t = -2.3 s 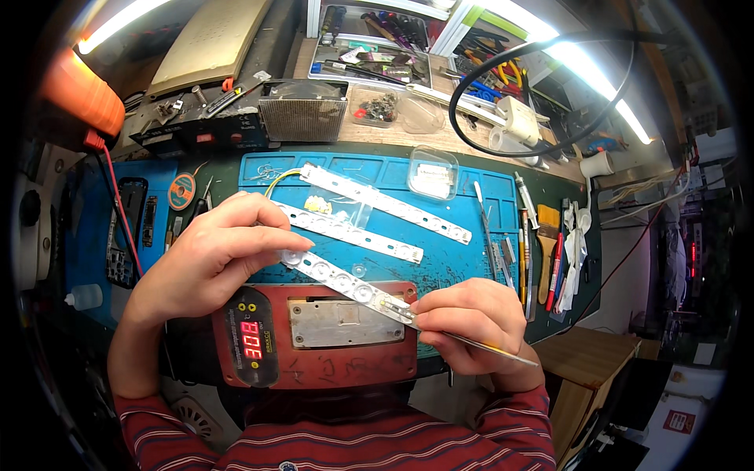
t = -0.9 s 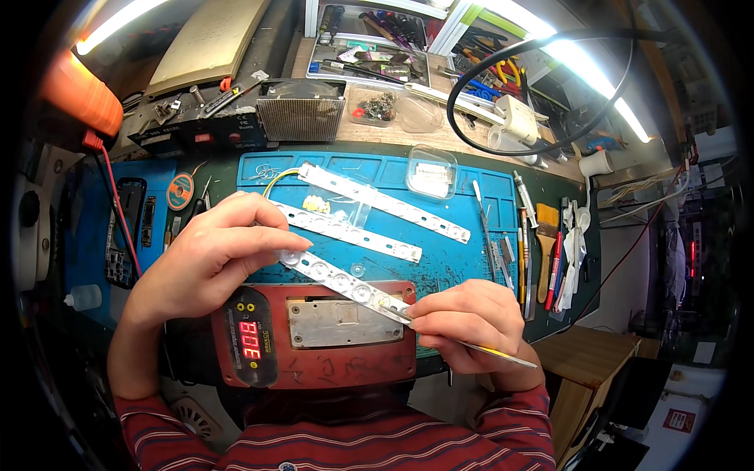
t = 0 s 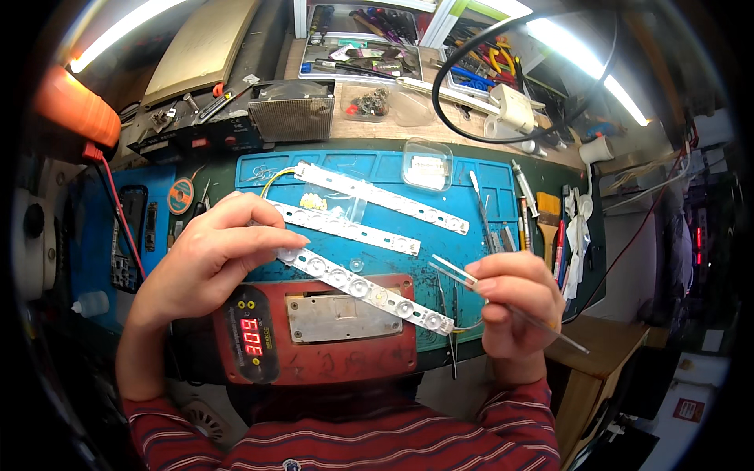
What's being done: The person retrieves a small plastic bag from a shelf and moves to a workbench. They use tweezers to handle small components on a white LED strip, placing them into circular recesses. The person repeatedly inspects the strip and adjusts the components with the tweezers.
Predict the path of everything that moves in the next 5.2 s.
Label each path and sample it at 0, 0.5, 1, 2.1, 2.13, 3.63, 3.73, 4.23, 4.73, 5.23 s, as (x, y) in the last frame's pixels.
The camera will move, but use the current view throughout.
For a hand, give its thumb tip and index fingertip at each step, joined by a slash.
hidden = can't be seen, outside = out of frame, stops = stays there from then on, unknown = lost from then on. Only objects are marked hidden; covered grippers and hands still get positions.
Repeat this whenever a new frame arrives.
metal tweezers with yellow band: (511, 306) (515, 287) (503, 296) (481, 294) (484, 293) hidden hidden (472, 320) stops
left hand: (269, 261)/(298, 246) (270, 248)/(306, 236) (276, 238)/(314, 232) (278, 239)/(316, 231) (278, 239)/(316, 231) (278, 249)/(316, 229) (278, 249)/(316, 231) (278, 244)/(316, 233) stops
right hand: (470, 304)/(481, 280) (472, 284)/(484, 265) (455, 299)/(463, 277) (432, 304)/(436, 290) (435, 303)/(438, 288) unknown

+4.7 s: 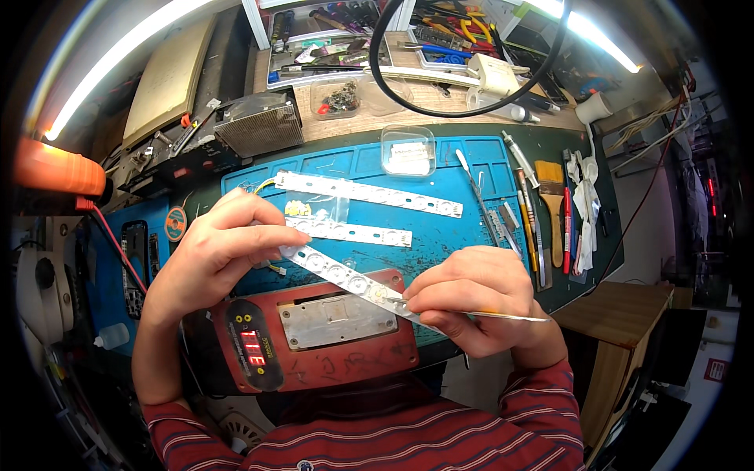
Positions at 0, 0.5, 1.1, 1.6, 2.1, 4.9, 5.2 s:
metal tweezers with yellow band: (468, 312) (469, 312) (473, 308) (468, 309) (469, 310) (468, 314) (495, 310)
right hand: (415, 317)/(415, 303) (417, 316)/(417, 302) (420, 311)/(419, 297) (416, 314)/(416, 299) (414, 316)/(414, 299) (415, 317)/(415, 303) (434, 315)/(437, 292)

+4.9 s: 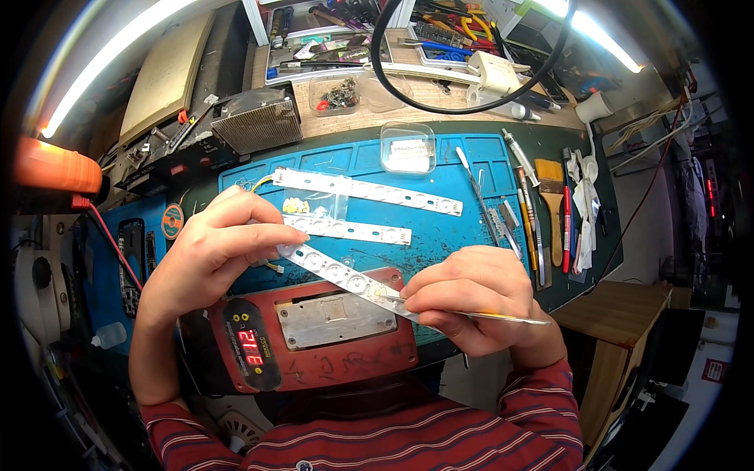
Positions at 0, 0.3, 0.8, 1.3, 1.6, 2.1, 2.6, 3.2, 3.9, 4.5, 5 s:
metal tweezers with yellow band: (468, 313) (495, 309) (473, 342) (465, 334) (463, 333) (463, 328) (463, 330) (461, 332) stops
right hand: (415, 316)/(414, 302) (434, 314)/(437, 291) (423, 335)/(431, 318) (420, 322)/(423, 311) (421, 320)/(424, 309) (425, 320)/(429, 309) (424, 319)/(429, 308) (420, 319)/(423, 308) stops

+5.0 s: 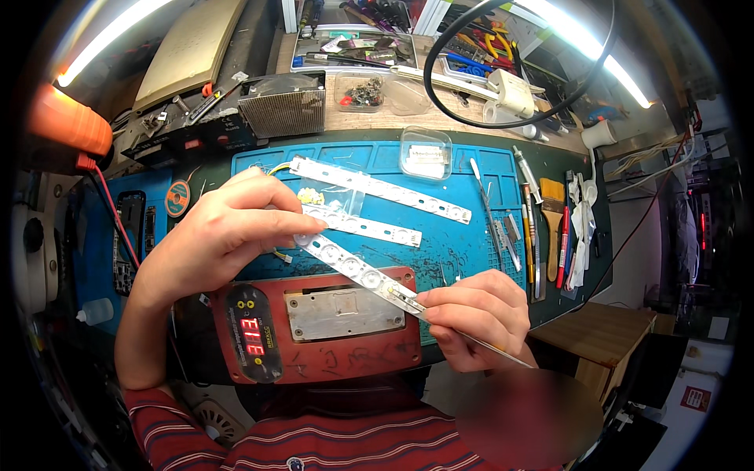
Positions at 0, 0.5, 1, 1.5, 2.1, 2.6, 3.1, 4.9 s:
metal tweezers with yellow band: (463, 333) (463, 333) (470, 325) (559, 275) (496, 314) (466, 337) (464, 336) (454, 337)
right hand: (424, 320)/(430, 310) (424, 319)/(429, 309) (436, 322)/(441, 308) (533, 261)/(540, 245) (468, 310)/(477, 300) (440, 323)/(445, 320) (445, 322)/(445, 319) (429, 321)/(432, 315)

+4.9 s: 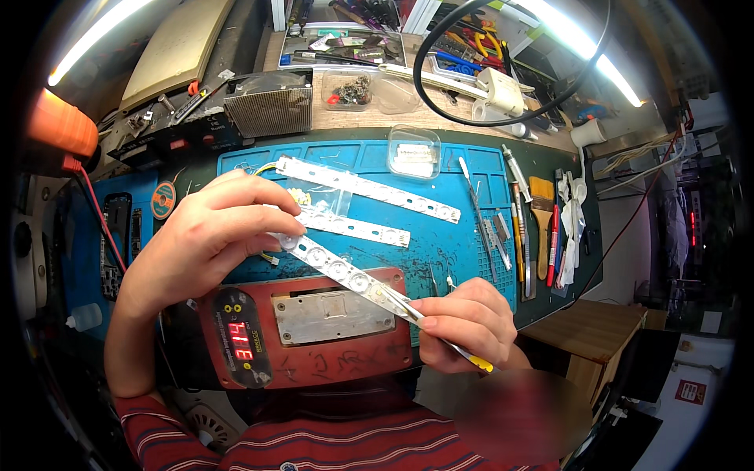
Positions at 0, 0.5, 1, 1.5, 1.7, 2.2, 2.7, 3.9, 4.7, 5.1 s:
white LED strip with round lenses: (364, 285) (364, 285) (364, 285) (364, 286) (364, 286) (363, 286) (363, 286) (363, 279) (369, 254) (406, 238)
metal tweezers with yellow band: (445, 338) (446, 338) (445, 338) (445, 339) (445, 340) (445, 340) (445, 340) (510, 328) (488, 328) (518, 325)
left hand: (265, 248)/(292, 232) (267, 248)/(290, 232) (267, 248)/(290, 232) (267, 248)/(290, 232) (268, 248)/(291, 231) (267, 249)/(292, 230) (267, 248)/(291, 230) (261, 244)/(286, 225) (269, 257)/(292, 209) (292, 247)/(320, 200)
right hand: (420, 323)/(422, 316) (419, 324)/(423, 317) (418, 322)/(422, 317) (420, 321)/(422, 316) (419, 323)/(422, 317) (419, 323)/(422, 317) (419, 324)/(421, 317) (483, 320)/(507, 315) (448, 319)/(470, 312) (488, 309)/(511, 308)

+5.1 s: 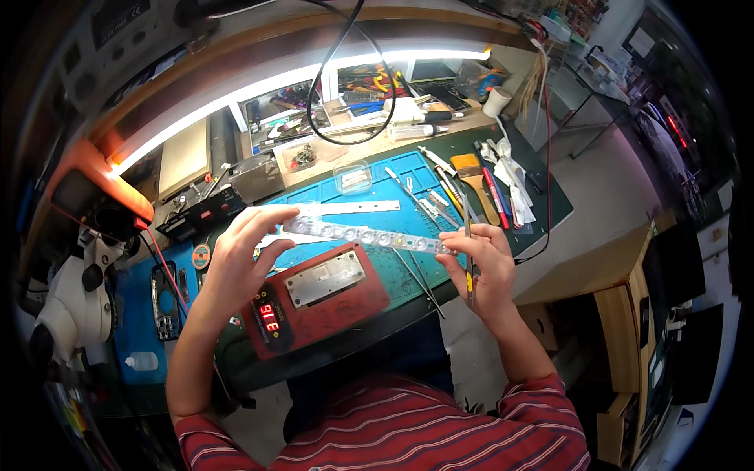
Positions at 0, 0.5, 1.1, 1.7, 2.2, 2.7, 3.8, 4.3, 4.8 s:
white LED strip with round lenses: (375, 238) (436, 186) (430, 190) stops
metal tweezers with yellow band: (469, 254) (486, 218) (475, 216) (469, 213) (399, 219) (414, 223) (411, 204) (373, 192) (366, 195)
white LED strip with round lenses: (299, 239) (299, 239) (298, 239) (302, 239) (304, 232) (316, 227) (299, 205) (290, 247) (296, 249)
left hand: (289, 247)/(295, 211) (233, 235)/(227, 194) (241, 254)/(242, 223) (242, 254)/(243, 239) (238, 238)/(243, 224) (252, 244)/(257, 221) (218, 229)/(220, 214) (238, 254)/(241, 240) (310, 235)/(311, 193)
right hand: (442, 255)/(450, 241) (470, 215)/(479, 204) (456, 223)/(467, 208) (459, 229)/(454, 214) (388, 243)/(389, 227) (390, 235)/(394, 223) (403, 204)/(392, 192) (352, 196)/(348, 187) (351, 201)/(348, 193)

